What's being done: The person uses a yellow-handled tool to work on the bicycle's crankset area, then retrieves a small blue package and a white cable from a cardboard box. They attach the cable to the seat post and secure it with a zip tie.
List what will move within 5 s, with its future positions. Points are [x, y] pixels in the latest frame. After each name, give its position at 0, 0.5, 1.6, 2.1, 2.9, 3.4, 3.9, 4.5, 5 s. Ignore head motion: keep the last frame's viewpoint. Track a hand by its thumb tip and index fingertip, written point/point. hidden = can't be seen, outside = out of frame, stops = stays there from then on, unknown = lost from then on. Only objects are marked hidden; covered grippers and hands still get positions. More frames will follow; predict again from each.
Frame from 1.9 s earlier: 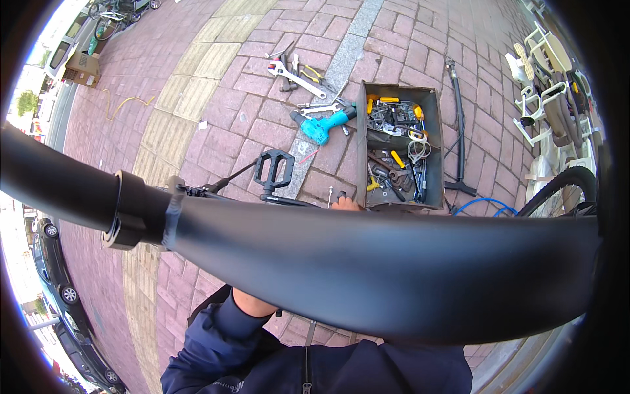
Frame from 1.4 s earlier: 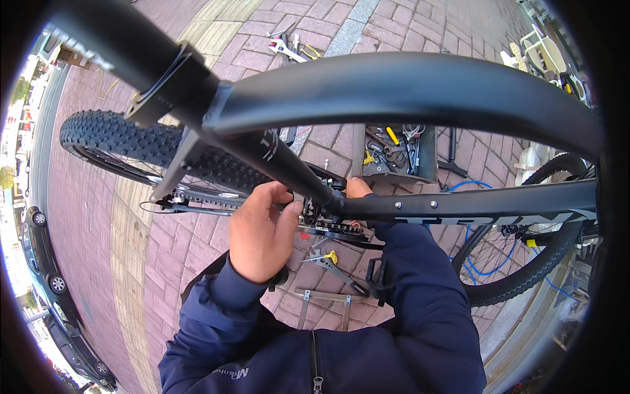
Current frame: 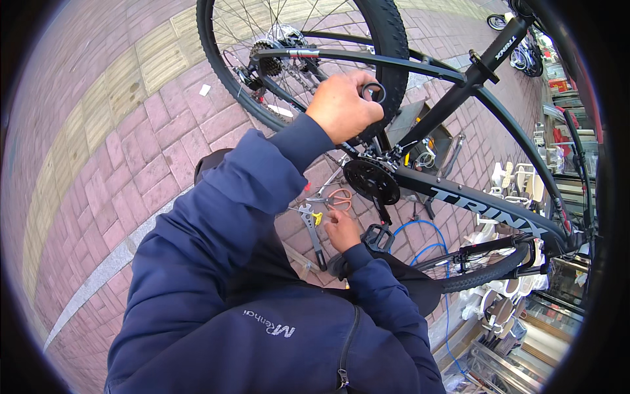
red rear reflector with black clamp: [372, 94] [386, 148] hidden [398, 154] [433, 162] [423, 172] [412, 188] [418, 148] [398, 164]
left hand: [373, 113]/[373, 100] [380, 158]/[391, 142] [376, 172]/[402, 153] [396, 162]/[412, 146] [442, 164]/[442, 159] [432, 169]/[433, 169] [432, 176]/[430, 175] [435, 129]/[432, 130] [409, 157]/[407, 155]
right hand: [328, 221]/[331, 214] [396, 234]/[399, 239] [316, 157]/[317, 157] [339, 175]/[340, 172] [444, 203]/[443, 200] [438, 179]/[438, 176] [434, 183]/[439, 179] [318, 226]/[323, 224] [295, 200]/[298, 194]

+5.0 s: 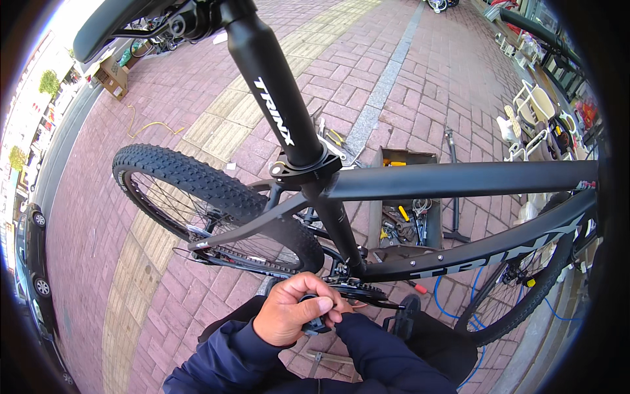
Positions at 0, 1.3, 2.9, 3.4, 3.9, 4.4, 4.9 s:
red rear reflector with black clamp: [314, 317] [330, 362] hidden hidden hidden hidden hidden
silver ring wrench: hidden [387, 351] outside [357, 3] [381, 174] outside [373, 198]
left hand: [327, 301]/[325, 298] [358, 363]/[357, 364] [366, 223]/[367, 226] [366, 224]/[368, 224] [366, 227]/[366, 226] [370, 226]/[369, 226] [355, 229]/[355, 230]
right hand: [327, 307]/[328, 300] [401, 341]/[398, 341] unknown

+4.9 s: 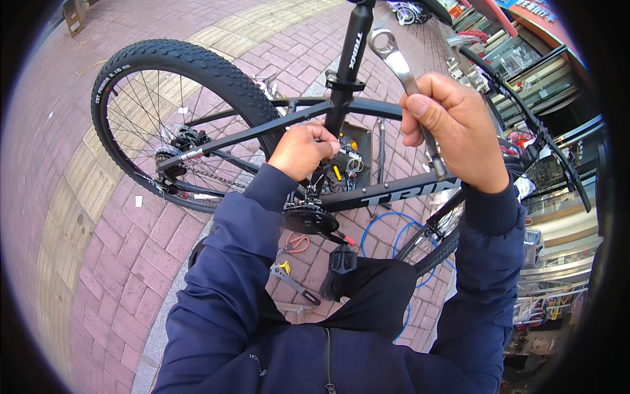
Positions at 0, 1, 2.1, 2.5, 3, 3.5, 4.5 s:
silver ring wrench: [409, 89] [272, 292] stops
left hand: [336, 148]/[334, 151] [316, 152]/[314, 154] [318, 174]/[322, 166] [297, 166]/[295, 157] [295, 168]/[293, 161] [318, 180]/[325, 171] [338, 169]/[336, 166]
right hand: [411, 98]/[410, 113] [325, 266]/[322, 261] [342, 198]/[342, 201] [335, 199]/[332, 200] [328, 196]/[325, 195] [342, 193]/[343, 194] [413, 38]/[409, 31]

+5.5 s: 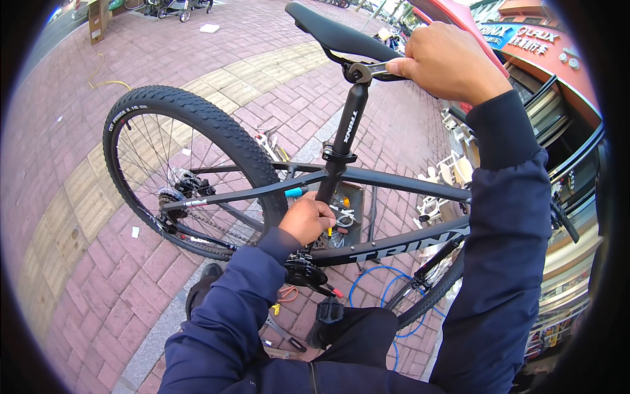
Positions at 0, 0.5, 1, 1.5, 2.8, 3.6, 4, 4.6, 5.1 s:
red rear reflector with black clamp: hidden hidden hidden hidden hidden hidden hidden [310, 254] [328, 258]
dark steel open-end wrench: [374, 71] [374, 69] [374, 70] [380, 68] [387, 83] [376, 98] [359, 192] [299, 296] [299, 296]
left hand: [332, 222]/[331, 219] [326, 221]/[327, 217] [328, 222]/[329, 217] [318, 208]/[319, 203] [307, 196]/[306, 191] [308, 197]/[308, 191] [306, 194]/[306, 188] [324, 228]/[327, 233] [336, 227]/[341, 240]
right hand: [393, 60]/[421, 64] [394, 66]/[434, 71] [391, 61]/[423, 65] [391, 69]/[432, 64] [377, 95]/[423, 106] [371, 109]/[398, 138] [362, 218]/[379, 223] [330, 268]/[333, 260] [356, 247]/[359, 244]

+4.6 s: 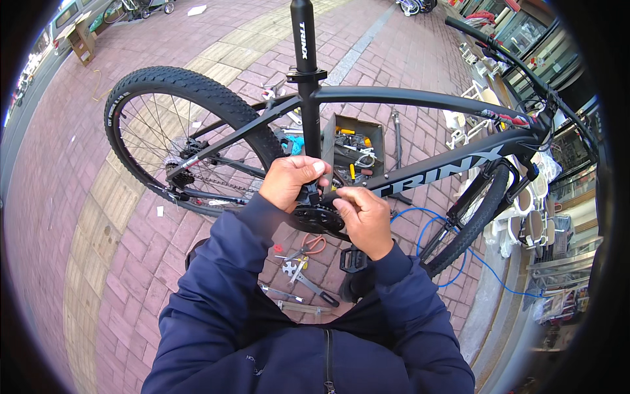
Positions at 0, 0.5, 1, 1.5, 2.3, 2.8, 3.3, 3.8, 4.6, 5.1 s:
red rear reflector with black clamp: [309, 194] [332, 197] [333, 193] [332, 191] [341, 182] [338, 180] [335, 180] [336, 178] [358, 180] [358, 182]
left hand: [320, 163]/[326, 169] [336, 161]/[345, 175] [326, 152]/[334, 173] [317, 148]/[329, 172] [329, 160]/[327, 172] [335, 166]/[337, 180] [321, 163]/[333, 173] [323, 170]/[337, 176] [342, 189]/[350, 184] [346, 203]/[350, 173]
right hand: [337, 208]/[339, 198] [362, 181]/[364, 177] [347, 196]/[348, 194] [327, 209]/[329, 207] [346, 193]/[345, 201] [343, 198]/[348, 181] [345, 191]/[346, 185] [328, 206]/[333, 187] [363, 174]/[370, 176] [364, 180]/[364, 182]

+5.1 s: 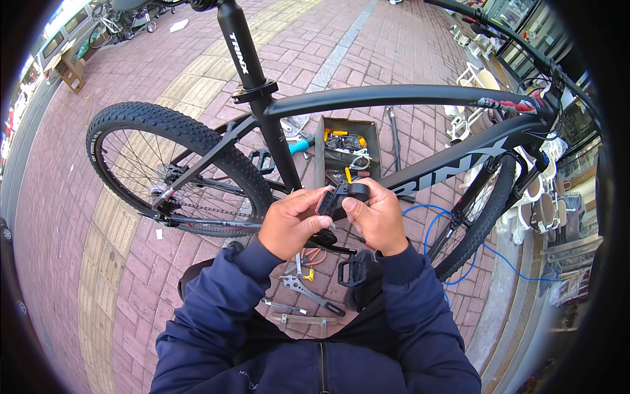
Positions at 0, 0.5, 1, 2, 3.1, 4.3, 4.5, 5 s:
red rear reflector with black clamp: [340, 198] [337, 204] [332, 210] [331, 213] [319, 196] [318, 205] [315, 207] [262, 152]
left hand: [329, 223]/[331, 189] [328, 234]/[333, 195] [328, 237]/[326, 202] [326, 247]/[323, 201] [309, 205]/[317, 175] [308, 186]/[320, 190] [289, 182]/[293, 193] [266, 163]/[265, 141]
right hand: [345, 197]/[347, 197] [349, 200]/[347, 199] [345, 213]/[343, 212] [340, 213]/[338, 212] [326, 217]/[335, 196] [323, 213]/[329, 207] [322, 215]/[326, 209] [266, 174]/[277, 166]

